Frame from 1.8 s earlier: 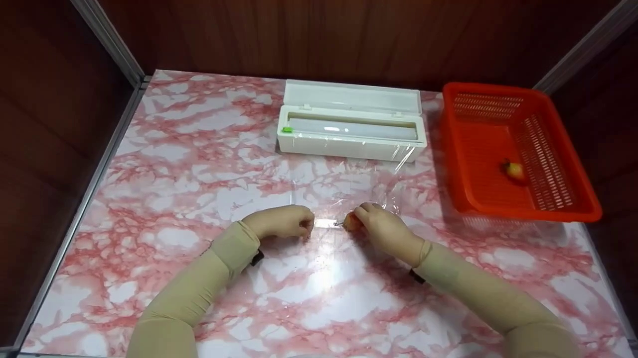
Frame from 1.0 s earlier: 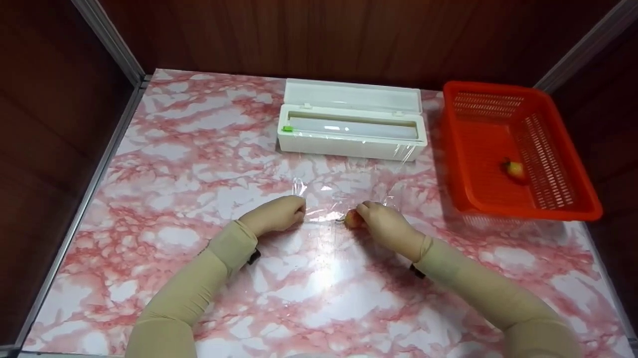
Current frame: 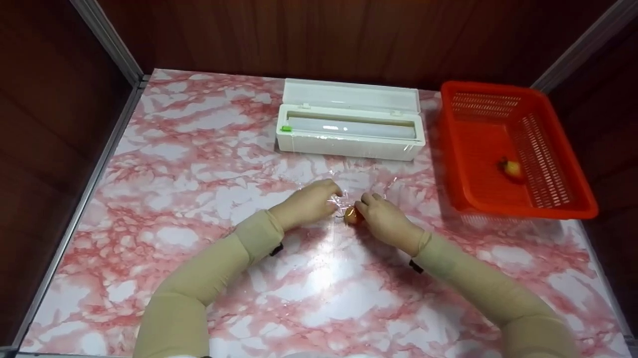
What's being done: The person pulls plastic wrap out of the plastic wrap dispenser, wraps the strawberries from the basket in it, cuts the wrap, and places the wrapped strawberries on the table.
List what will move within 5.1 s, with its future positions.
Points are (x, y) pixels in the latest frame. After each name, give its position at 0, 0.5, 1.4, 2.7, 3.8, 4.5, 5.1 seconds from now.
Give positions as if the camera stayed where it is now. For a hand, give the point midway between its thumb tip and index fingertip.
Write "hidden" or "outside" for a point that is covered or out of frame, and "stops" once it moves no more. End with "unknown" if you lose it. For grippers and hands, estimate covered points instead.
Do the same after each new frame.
red and yellow strawberry: (353, 215) (355, 211) (351, 207) (354, 192) (356, 187) stops
clear plastic wrap sheet: (349, 181) (350, 178) (352, 178) (351, 171) (346, 168) (344, 169) (337, 169)
left hand: (343, 198) (356, 212) (350, 209) (329, 192) (315, 180) (305, 179) (291, 172)
right hand: (367, 210) (366, 207) (366, 201) (364, 186) (375, 184) (383, 185) (389, 178)

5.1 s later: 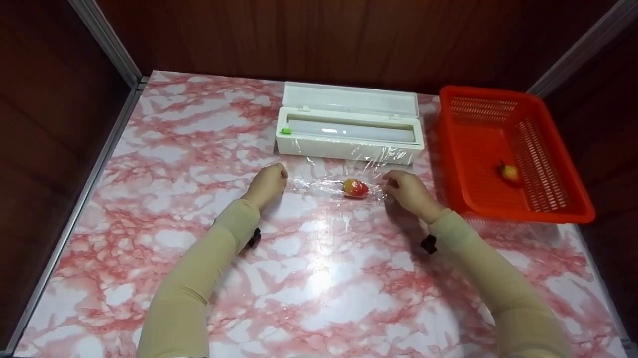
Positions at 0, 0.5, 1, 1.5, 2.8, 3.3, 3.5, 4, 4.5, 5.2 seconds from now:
clear plastic wrap sheet: (341, 173) (312, 168) stops
left hand: (290, 175) (284, 148) (300, 129) stops
right hand: (388, 181) (374, 165) (330, 135) (298, 131) (294, 130) (295, 131) (295, 130) (311, 132) (314, 134) (326, 134)

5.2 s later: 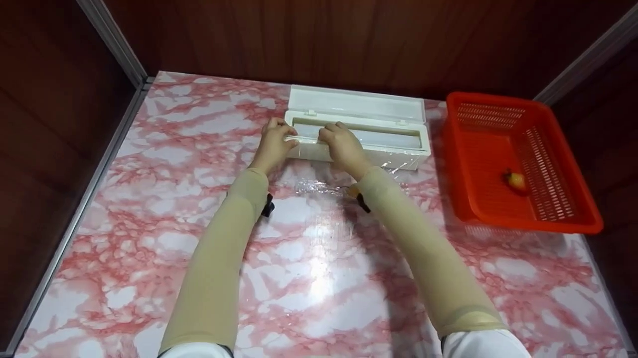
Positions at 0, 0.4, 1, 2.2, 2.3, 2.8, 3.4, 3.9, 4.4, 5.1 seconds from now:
clear plastic wrap sheet: (334, 181) (334, 181) (334, 181) (334, 181) (334, 181) (334, 181) (334, 181) (334, 181) (334, 181) (364, 183)
right hand: (332, 138) (359, 141) (380, 144) (402, 147) (402, 147) (412, 148) (428, 152) (427, 152) (397, 158) (363, 188)

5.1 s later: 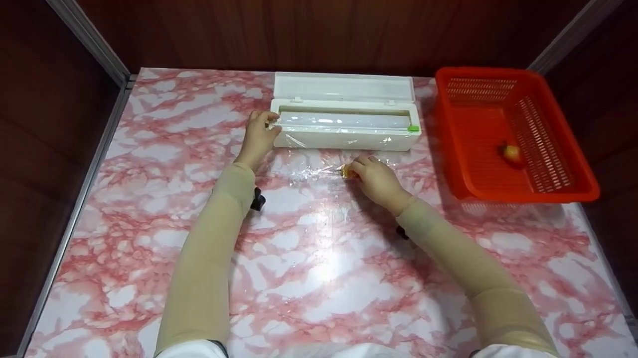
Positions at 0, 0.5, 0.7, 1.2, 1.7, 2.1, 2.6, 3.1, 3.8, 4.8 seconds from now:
red and yellow strawberry: (350, 171) (348, 171) (349, 171) (348, 174) (345, 179) (345, 175) (343, 172) (345, 170) (347, 163) (342, 153)
clear plastic wrap sheet: (340, 164) (340, 163) (344, 161) (343, 163) (343, 167) (343, 165) (341, 164) (343, 165) (341, 163) (339, 151)
left hand: (285, 118) (334, 150) (344, 170) (345, 173) (340, 176) (339, 168) (336, 163) (344, 166) (336, 157) (337, 152)
right hand: (356, 172) (355, 171) (356, 171) (352, 171) (352, 174) (354, 164) (352, 166) (350, 166) (354, 162) (353, 148)

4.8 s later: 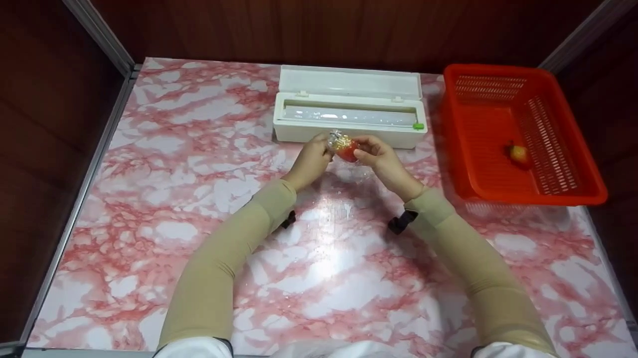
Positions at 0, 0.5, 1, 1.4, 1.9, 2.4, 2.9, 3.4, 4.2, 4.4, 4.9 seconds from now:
red and yellow strawberry: (346, 149) (347, 150) (339, 133) (348, 136) (354, 143) (351, 145) (348, 146) (341, 150) (328, 144) (320, 145) (255, 123)
clear plastic wrap sheet: (343, 147) (344, 149) (348, 135) (352, 134) (353, 140) (350, 142) (346, 145) (341, 149) (327, 140) (319, 141) (254, 120)
left hand: (341, 148) (351, 147) (341, 133) (347, 136) (354, 141) (352, 143) (350, 139) (344, 140) (331, 139) (328, 140) (260, 119)
right hand: (357, 144) (358, 142) (368, 136) (370, 133) (372, 129) (361, 136) (359, 141) (354, 144) (340, 150) (336, 154) (338, 159)

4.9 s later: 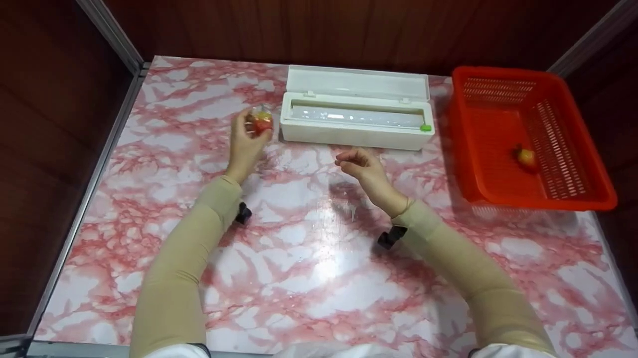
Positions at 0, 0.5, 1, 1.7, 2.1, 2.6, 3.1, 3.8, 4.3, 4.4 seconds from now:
red and yellow strawberry: (262, 122) (217, 125) (198, 136) stops
clear plastic wrap sheet: (261, 119) (216, 123) (198, 135) (198, 135) (197, 137) stops
left hand: (268, 118) (219, 120) (200, 127) (200, 126) (218, 111) (261, 105) (295, 108) (310, 118) stops
right hand: (344, 160) (347, 162) (347, 165) (353, 165) (376, 157) (401, 138) (411, 122) (424, 125) stops

